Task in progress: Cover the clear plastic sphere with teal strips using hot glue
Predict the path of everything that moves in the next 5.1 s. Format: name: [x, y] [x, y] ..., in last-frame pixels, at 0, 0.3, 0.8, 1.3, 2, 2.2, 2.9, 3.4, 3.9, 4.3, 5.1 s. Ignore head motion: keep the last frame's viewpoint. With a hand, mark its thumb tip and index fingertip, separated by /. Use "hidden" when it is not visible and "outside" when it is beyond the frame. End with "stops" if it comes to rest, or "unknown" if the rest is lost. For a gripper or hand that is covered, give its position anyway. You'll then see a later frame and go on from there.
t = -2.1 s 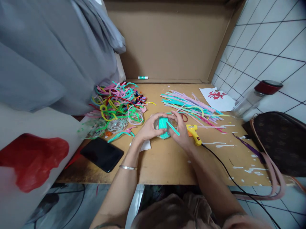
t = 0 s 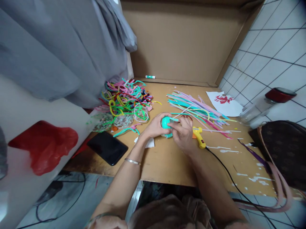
yellow hot glue gun: [198, 132] [198, 132] [198, 132] [198, 132] [194, 130] [198, 125] [193, 119] stops
right hand: [174, 128]/[167, 126] [174, 128]/[167, 125] [173, 127]/[167, 124] [185, 125]/[179, 120] [194, 133]/[202, 132] [196, 130]/[205, 128] [192, 124]/[199, 121] [190, 125]/[196, 121] stops

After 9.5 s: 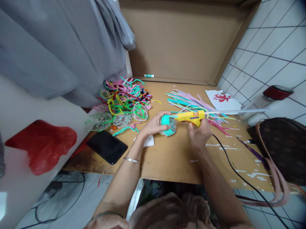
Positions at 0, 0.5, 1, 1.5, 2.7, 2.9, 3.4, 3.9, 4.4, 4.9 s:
yellow hot glue gun: [192, 116] [190, 116] [190, 116] [191, 116] [190, 117] [192, 117] [193, 124] [194, 128] [198, 129] [198, 129]
right hand: [191, 123]/[196, 119] [191, 123]/[195, 120] [191, 123]/[194, 120] [192, 123]/[195, 119] [188, 123]/[194, 119] [188, 122]/[194, 120] [191, 127]/[199, 126] [192, 129]/[201, 129] [189, 126]/[192, 123] [178, 115]/[174, 113]

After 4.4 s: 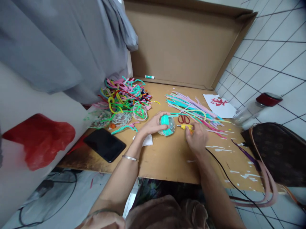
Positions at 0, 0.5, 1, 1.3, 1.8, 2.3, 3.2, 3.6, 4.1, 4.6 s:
teal pipe cleaner strip: [175, 114] [176, 116] [179, 119] [180, 122] [180, 123] [179, 125] stops
right hand: [187, 127]/[190, 125] [177, 115]/[174, 114] [176, 120]/[173, 119] [178, 122]/[176, 122] [176, 123]/[173, 123] [174, 124]/[171, 124] stops

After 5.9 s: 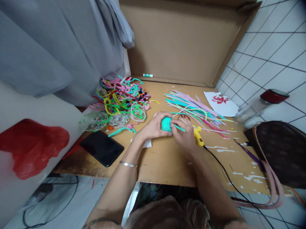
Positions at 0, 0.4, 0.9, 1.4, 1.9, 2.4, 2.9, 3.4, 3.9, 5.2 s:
teal pipe cleaner strip: [178, 127] [178, 127] [178, 128] [178, 127] [173, 120] hidden hidden hidden hidden hidden
yellow hot glue gun: [197, 132] [197, 132] [197, 132] [197, 132] [197, 132] [197, 132] [197, 132] [197, 132] [191, 129] [196, 116]
left hand: [172, 135]/[172, 118] [172, 137]/[171, 120] [172, 137]/[172, 121] [169, 133]/[172, 121] [169, 132]/[168, 116] [166, 131]/[166, 116] [166, 129]/[165, 116] [166, 129]/[165, 117] [166, 130]/[165, 116] [170, 129]/[172, 117]
right hand: [172, 125]/[169, 125] [173, 124]/[170, 124] [172, 124]/[169, 124] [172, 125]/[170, 123] [176, 124]/[172, 118] [175, 124]/[173, 123] [170, 129]/[170, 130] [171, 126]/[173, 127] [188, 131]/[198, 133] [194, 121]/[200, 119]

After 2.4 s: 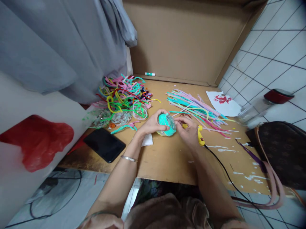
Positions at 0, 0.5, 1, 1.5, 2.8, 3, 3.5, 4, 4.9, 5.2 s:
yellow hot glue gun: [199, 130] [199, 130] [199, 130] [192, 128] [197, 115] [197, 116] [194, 117] stops
right hand: [177, 122]/[174, 122] [171, 128]/[171, 128] [173, 124]/[174, 126] [189, 130]/[199, 133] [195, 120]/[202, 118] [195, 121]/[202, 118] [193, 122]/[197, 120] stops

